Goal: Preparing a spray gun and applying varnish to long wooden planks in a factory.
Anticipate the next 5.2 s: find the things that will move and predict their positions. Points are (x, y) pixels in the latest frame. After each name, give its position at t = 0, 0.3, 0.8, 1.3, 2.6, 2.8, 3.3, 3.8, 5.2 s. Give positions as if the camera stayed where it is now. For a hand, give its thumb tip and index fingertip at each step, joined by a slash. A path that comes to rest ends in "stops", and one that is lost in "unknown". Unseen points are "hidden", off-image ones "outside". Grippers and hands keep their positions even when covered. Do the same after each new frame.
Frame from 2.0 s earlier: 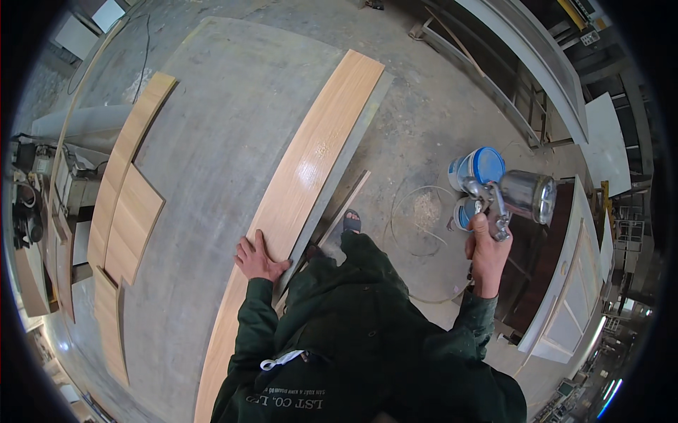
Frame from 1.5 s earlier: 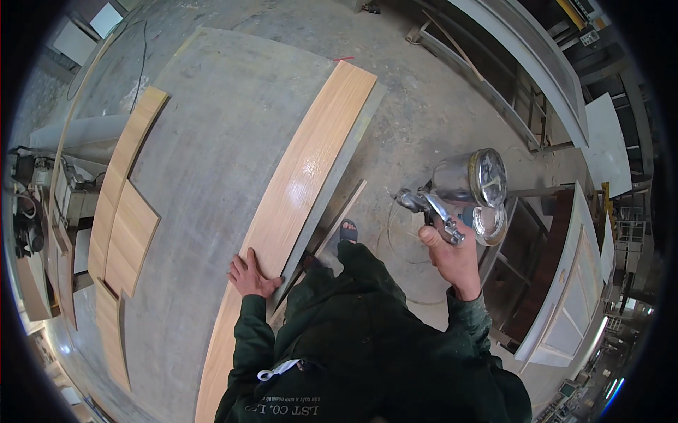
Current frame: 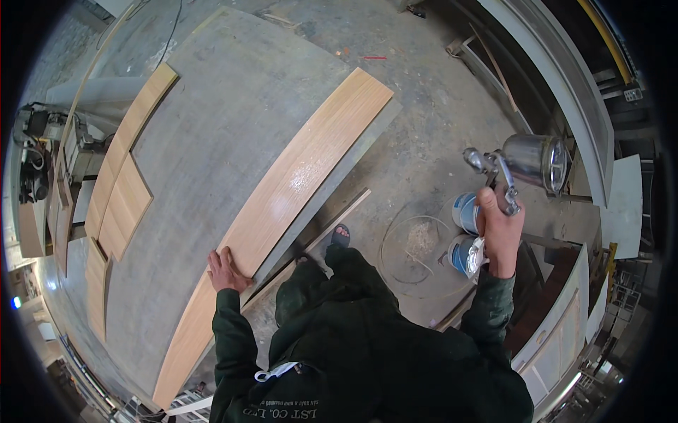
metal spray gun with paint cup: (516, 167) (480, 200) (356, 293) (401, 257) (469, 244) (418, 274) (451, 258) (512, 201) (426, 281)
left hand: (251, 283)/(226, 250) (251, 284)/(224, 257) (238, 307)/(215, 293) (235, 307)/(214, 294) (240, 296)/(220, 290) (241, 298)/(222, 289) (241, 299)/(224, 291) (236, 299)/(225, 299) (240, 297)/(222, 287)
right hand: (479, 191)/(484, 207) (443, 231)/(455, 245) (332, 335)/(338, 309) (369, 297)/(387, 298) (432, 281)/(444, 280) (388, 318)/(393, 298) (413, 297)/(422, 290) (477, 221)/(484, 235) (394, 322)/(403, 310)

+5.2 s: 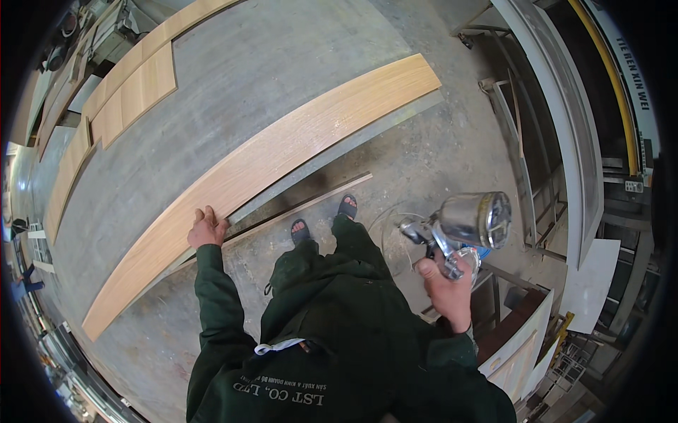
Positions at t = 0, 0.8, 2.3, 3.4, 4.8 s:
metal spray gun with paint cup: (458, 227) (544, 174) (331, 351) (164, 346) (236, 340)
left hand: (224, 223)/(208, 206) (217, 227)/(202, 212) (160, 283)/(143, 262) (131, 303)/(113, 284) (132, 305)/(114, 285)
right hand: (418, 264)/(425, 257) (515, 177)/(515, 195) (298, 362)/(319, 369) (160, 355)/(168, 354) (215, 330)/(229, 337)

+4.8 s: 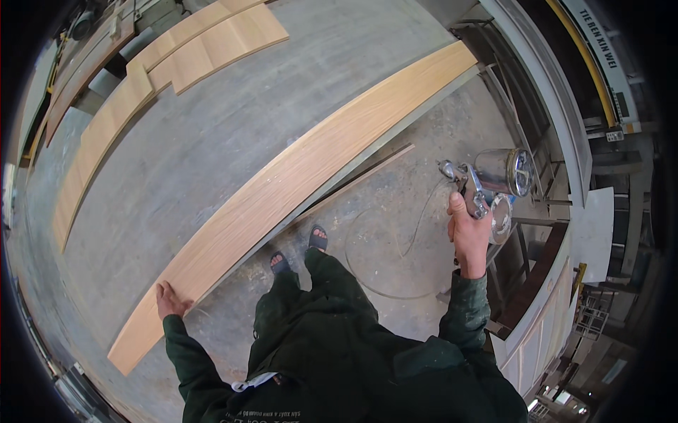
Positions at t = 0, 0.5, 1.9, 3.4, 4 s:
metal spray gun with paint cup: (487, 178) (462, 217) (502, 192) (414, 245) (496, 218)
right hand: (454, 192)/(456, 205) (420, 241)/(428, 254) (471, 202)/(473, 214) (371, 280)/(387, 284) (459, 230)/(461, 241)

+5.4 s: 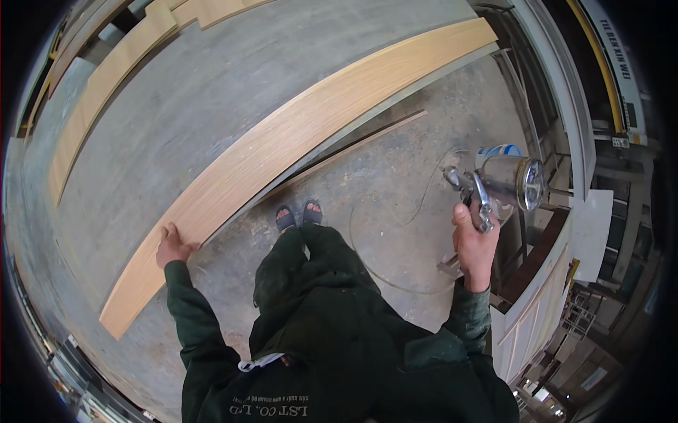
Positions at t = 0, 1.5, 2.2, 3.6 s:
metal spray gun with paint cup: (495, 185) (323, 322) (357, 333) (253, 394)
left hand: (197, 248)/(169, 224) (158, 295)/(137, 264) (155, 300)/(135, 271) (131, 328)/(111, 303)
right hand: (458, 205)/(465, 220) (285, 332)/(301, 345) (317, 327)/(324, 335) (233, 377)/(241, 382)

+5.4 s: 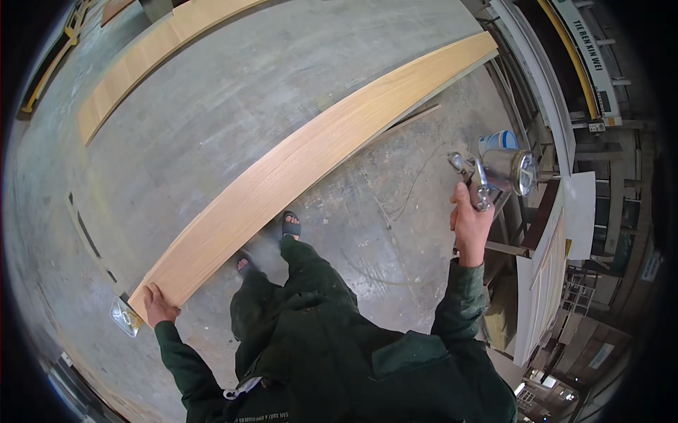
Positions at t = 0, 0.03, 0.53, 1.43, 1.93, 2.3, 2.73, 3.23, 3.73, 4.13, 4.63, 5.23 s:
metal spray gun with paint cup: (494, 174) (494, 170) (431, 203) (361, 261) (467, 189) (433, 227) (318, 302) (400, 264) (470, 223) (418, 282) (360, 310) (480, 189)
left hand: (176, 312)/(150, 283) (176, 311)/(150, 282) (179, 312)/(154, 283) (173, 317)/(156, 293) stops
right hand: (458, 186)/(455, 197) (462, 178)/(459, 190) (390, 230)/(403, 246) (318, 296)/(332, 291) (428, 200)/(430, 213) (389, 248)/(399, 257) (285, 340)/(292, 319) (354, 291)/(369, 294) (429, 232)/(430, 245) (373, 301)/(387, 316) (327, 341)/(339, 345) (443, 197)/(441, 206)

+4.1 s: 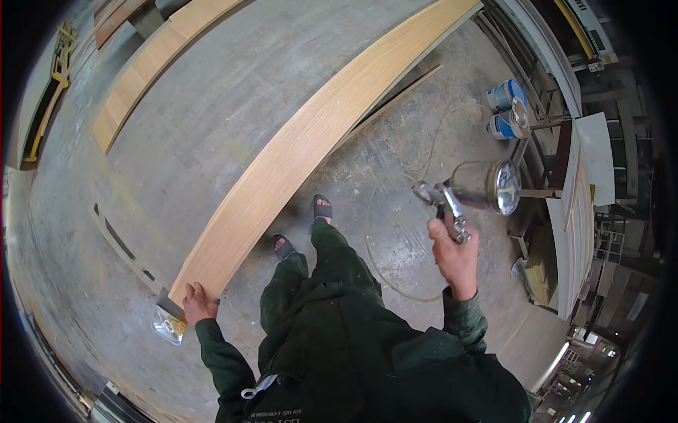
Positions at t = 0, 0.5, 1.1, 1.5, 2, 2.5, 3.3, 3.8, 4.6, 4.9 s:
metal spray gun with paint cup: (468, 194) (418, 237) (500, 106) (441, 144) (274, 312) (258, 320) (317, 322) (264, 352) (327, 338) (263, 354)
left hand: (216, 304)/(196, 285) (217, 302)/(197, 281) (216, 303)/(194, 286) (211, 307)/(194, 297) (204, 345)/(198, 342) (222, 346)/(220, 345) (213, 340)/(209, 337) (212, 350)/(209, 348) (214, 339)/(208, 334) (213, 344)/(209, 341)
right hand: (430, 219)/(446, 238) (389, 279)/(402, 282) (469, 119)/(469, 129) (408, 174)/(417, 187) (261, 346)/(269, 334) (251, 352)/(268, 353) (295, 348)/(311, 353) (257, 383)/(258, 367) (299, 360)/(320, 366) (254, 383)/(254, 364)

